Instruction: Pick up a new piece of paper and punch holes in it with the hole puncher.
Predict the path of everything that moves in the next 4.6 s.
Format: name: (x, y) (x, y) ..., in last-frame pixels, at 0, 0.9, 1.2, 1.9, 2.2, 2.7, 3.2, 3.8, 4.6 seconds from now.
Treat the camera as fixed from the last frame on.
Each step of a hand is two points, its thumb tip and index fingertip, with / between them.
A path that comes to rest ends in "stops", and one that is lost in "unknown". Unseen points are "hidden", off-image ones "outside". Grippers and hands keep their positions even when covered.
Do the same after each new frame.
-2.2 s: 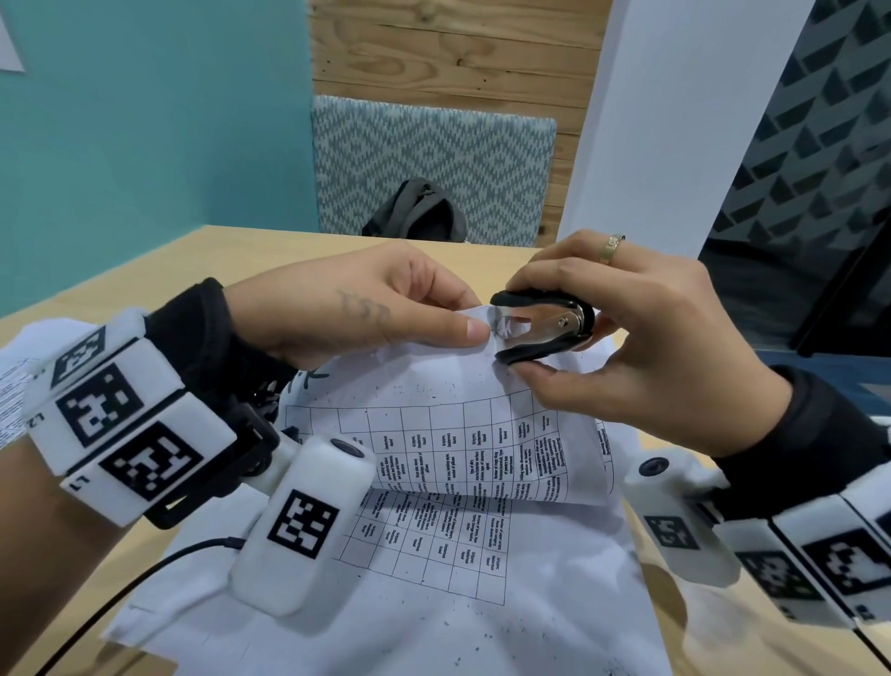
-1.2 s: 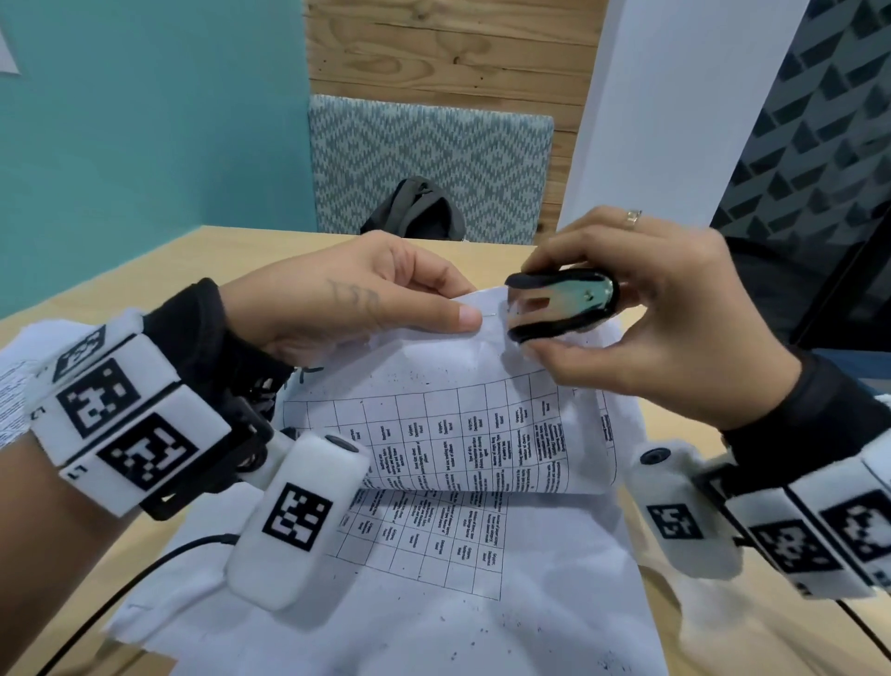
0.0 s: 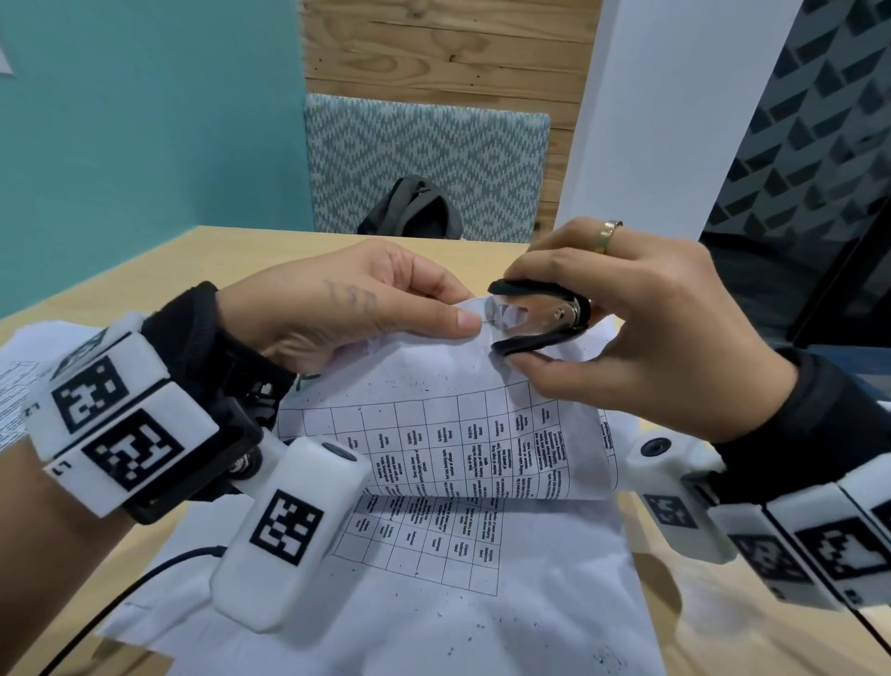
black claw-style puncher (staple remover): (539, 315) (538, 322) (543, 303) (541, 305) (567, 269) (567, 279) (565, 291) (587, 283) (545, 307)
printed paper marked "H.R": (450, 413) (451, 413) (462, 402) (462, 405) (479, 394) (490, 420) (492, 411) (479, 368) (465, 391)
left hand: (477, 332)/(484, 334) (487, 325)/(493, 330) (481, 297)/(480, 308) (487, 290)/(500, 299) (503, 280)/(507, 295) (517, 312)/(507, 323) (518, 316)/(512, 326) (504, 280)/(479, 299) (488, 318)/(489, 329)
right hand: (509, 352)/(501, 292) (499, 339)/(507, 308) (500, 328)/(503, 277) (502, 317)/(507, 285) (516, 309)/(527, 280) (516, 317)/(524, 290) (542, 318)/(527, 318) (532, 320)/(552, 297) (528, 337)/(509, 284)

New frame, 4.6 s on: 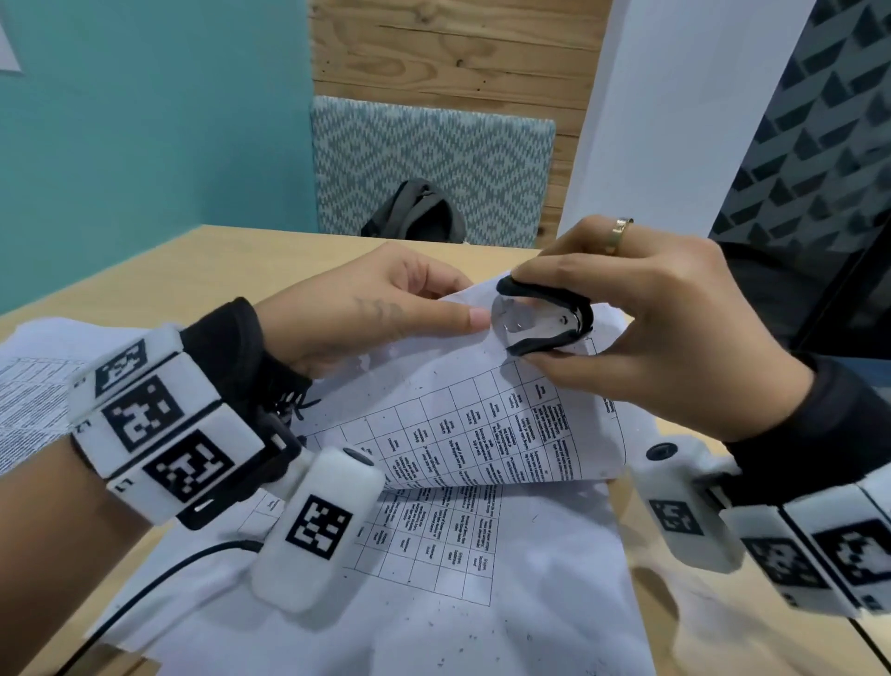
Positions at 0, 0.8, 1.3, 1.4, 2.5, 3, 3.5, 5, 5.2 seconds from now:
black claw-style puncher (staple remover): (544, 315) (541, 338) (541, 346) (541, 343) (603, 252) (566, 323) (588, 304) (516, 449) (514, 461)
printed paper marked "H.R": (462, 397) (451, 415) (454, 414) (454, 413) (458, 388) (451, 385) (454, 367) outside outside
left hand: (486, 324)/(488, 336) (492, 342)/(501, 347) (493, 341)/(500, 352) (495, 343)/(504, 354) (484, 297)/(478, 293) (468, 290)/(454, 294) (473, 272)/(441, 291) outside outside
right hand: (526, 345)/(509, 291) (530, 357)/(511, 324) (527, 347)/(541, 338) (523, 349)/(536, 338) (565, 338)/(565, 266) (540, 405)/(521, 308) (586, 378)/(535, 303) (510, 498)/(481, 463) (501, 509)/(481, 478)

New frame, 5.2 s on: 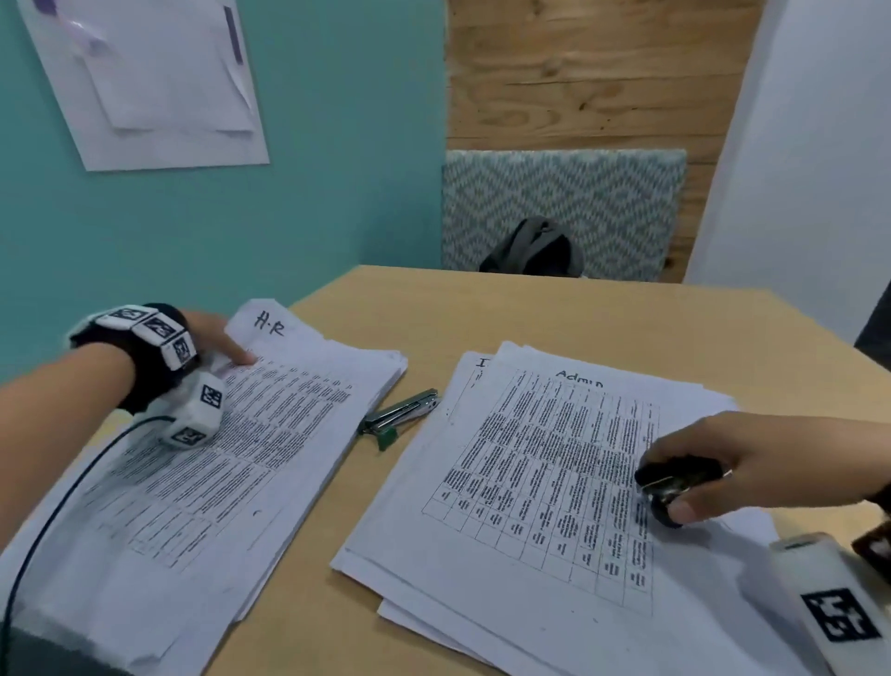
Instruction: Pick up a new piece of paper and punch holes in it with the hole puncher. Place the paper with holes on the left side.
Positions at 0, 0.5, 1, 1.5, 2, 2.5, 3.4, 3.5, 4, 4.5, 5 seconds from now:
black claw-style puncher (staple remover): (675, 485) (677, 501) (668, 515) (663, 519) (730, 400) (742, 303) (849, 285) (831, 370) (767, 420) (774, 463) (734, 356)
printed paper marked "H.R": (202, 467) (313, 389) stops
printed paper marked "Admin": (557, 485) (557, 485) (557, 485) (588, 463) (642, 419) (676, 351) hidden (810, 237) (702, 378) (668, 420) (637, 414)
left hand: (244, 371)/(228, 364) (306, 317)/(282, 297) (520, 358)/(492, 337) (518, 342)/(507, 341) (522, 290)/(522, 288) (488, 232)/(485, 231) (547, 241)/(551, 234) (523, 283)/(535, 292) (491, 343)/(512, 329) (644, 349)/(631, 354) (645, 357)/(645, 360)
right hand: (670, 523)/(635, 500) (658, 535)/(636, 510) (658, 549)/(657, 517) (649, 546)/(658, 513) (700, 418)/(687, 401) (785, 314)/(705, 297) outside/(805, 241) (886, 432)/(776, 331) (794, 450)/(712, 391) (799, 495)/(723, 433) (703, 384)/(691, 341)

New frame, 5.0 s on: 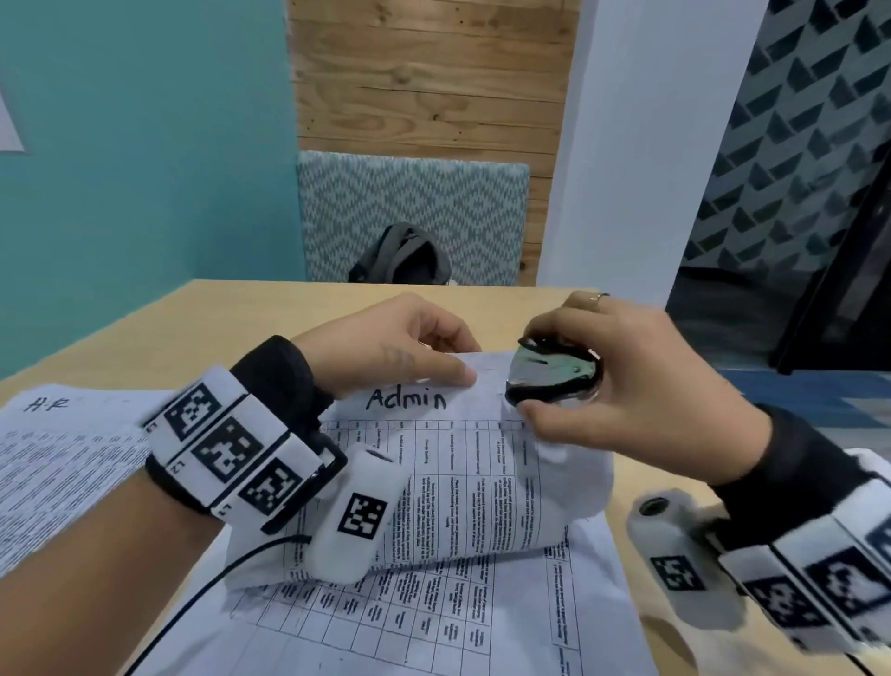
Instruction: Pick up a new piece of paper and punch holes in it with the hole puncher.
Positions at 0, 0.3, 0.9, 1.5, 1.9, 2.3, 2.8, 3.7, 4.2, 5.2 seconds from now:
black claw-style puncher (staple remover): (554, 374) (544, 379) (536, 383) (536, 394) (541, 389) (559, 366) (570, 349) (570, 354) (602, 343) (549, 386)
printed paper marked "Admin": (445, 474) (448, 481) (453, 486) (458, 487) (455, 486) (461, 472) (465, 456) (476, 460) (465, 468) (462, 489)
left hand: (482, 378)/(484, 379) (493, 375)/(496, 386) (503, 369)/(501, 381) (497, 373)/(503, 384) (515, 386)/(503, 392) (509, 367)/(509, 371) (530, 355)/(518, 367) (533, 368)/(519, 381) (493, 360)/(484, 371) (502, 372)/(510, 386)
right hand: (528, 407)/(520, 359) (517, 411)/(514, 366) (515, 412)/(514, 376) (516, 403)/(530, 391) (518, 400)/(533, 392) (523, 375)/(522, 368) (528, 375)/(522, 353) (539, 373)/(523, 366) (547, 370)/(553, 348) (529, 418)/(525, 385)

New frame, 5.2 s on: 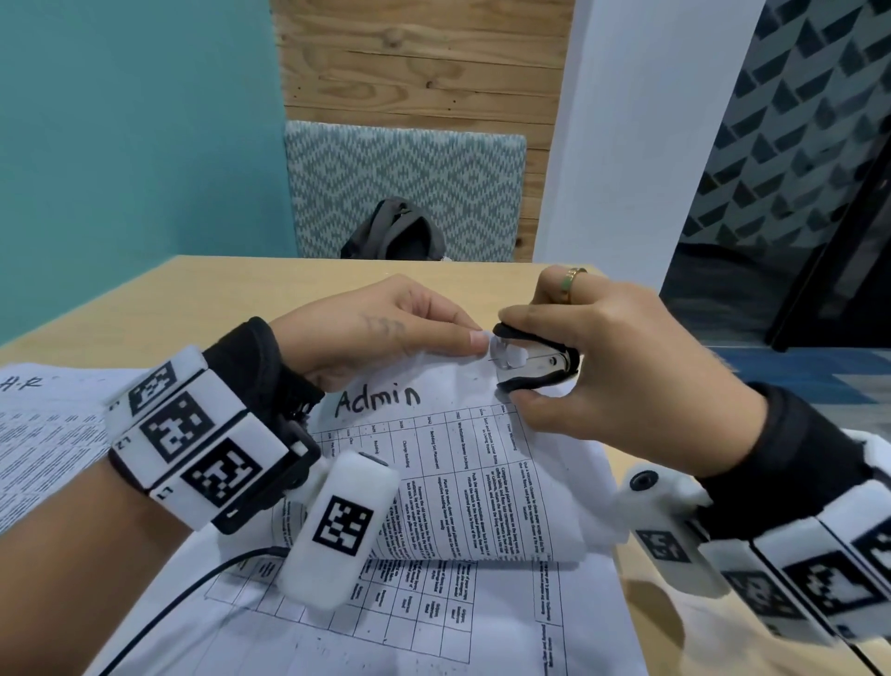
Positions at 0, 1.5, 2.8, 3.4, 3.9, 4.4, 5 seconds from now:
black claw-style puncher (staple remover): (536, 360) (528, 376) (526, 336) (523, 349) (545, 315) (568, 301) (595, 286)
printed paper marked "Admin": (439, 467) (441, 469) (442, 454) (446, 457) (458, 445) stops
left hand: (487, 346)/(496, 360) (494, 347)/(500, 364) (483, 328)/(491, 343) (489, 340)/(494, 354) (499, 328)/(492, 350) (506, 332)/(509, 334) (490, 322)/(479, 335)
right hand: (514, 393)/(511, 359) (508, 385)/(535, 384) (501, 378)/(490, 306) (508, 367)/(497, 328) (507, 352)/(516, 322) (549, 356)/(524, 296) (572, 369)/(552, 300)

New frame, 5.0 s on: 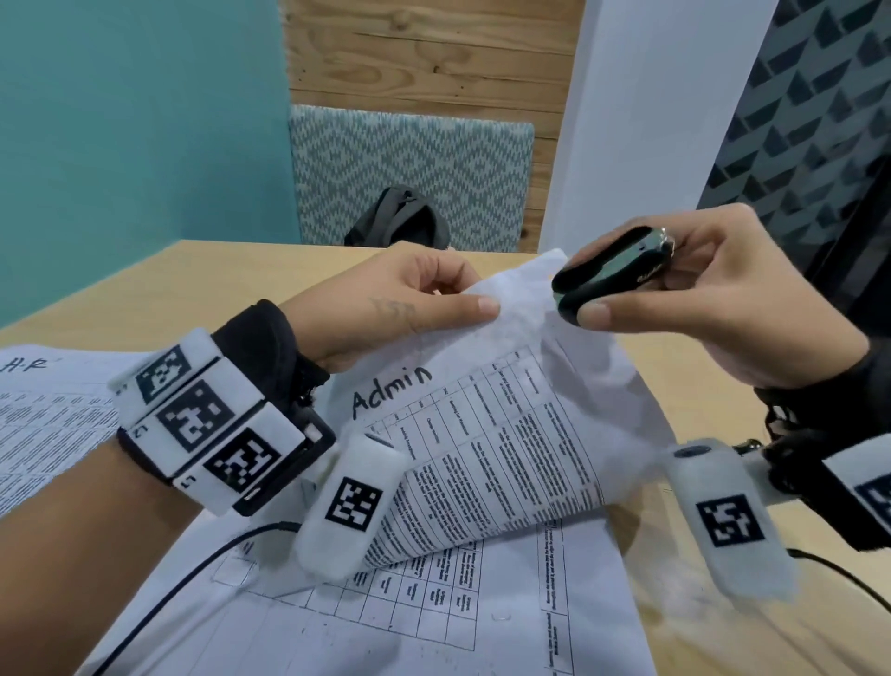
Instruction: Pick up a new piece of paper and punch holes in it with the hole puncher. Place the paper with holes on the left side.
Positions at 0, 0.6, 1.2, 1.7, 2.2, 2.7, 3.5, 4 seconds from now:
black claw-style puncher (staple remover): (613, 273) (612, 378) (729, 333) (662, 357) (626, 407) (623, 408) (650, 383) (647, 385)
printed paper marked "Admin": (466, 435) (488, 419) (517, 349) (386, 97) outside outside stops
printed paper with table, no heading: (429, 597) (429, 597) (429, 597) (429, 597) (429, 597) (429, 597) (441, 511) (429, 491)
left hand: (501, 310)/(490, 323) (568, 283)/(456, 295) (361, 368)/(401, 324) (241, 56)/(255, 43) outside outside (383, 361)/(339, 348) (363, 299)/(349, 321)
right hand: (587, 358)/(568, 288) (603, 438)/(568, 374) (743, 388)/(657, 305) (633, 397)/(614, 335) (676, 523)/(574, 386) (670, 524)/(568, 392) (622, 433)/(602, 364) (658, 430)/(602, 367)

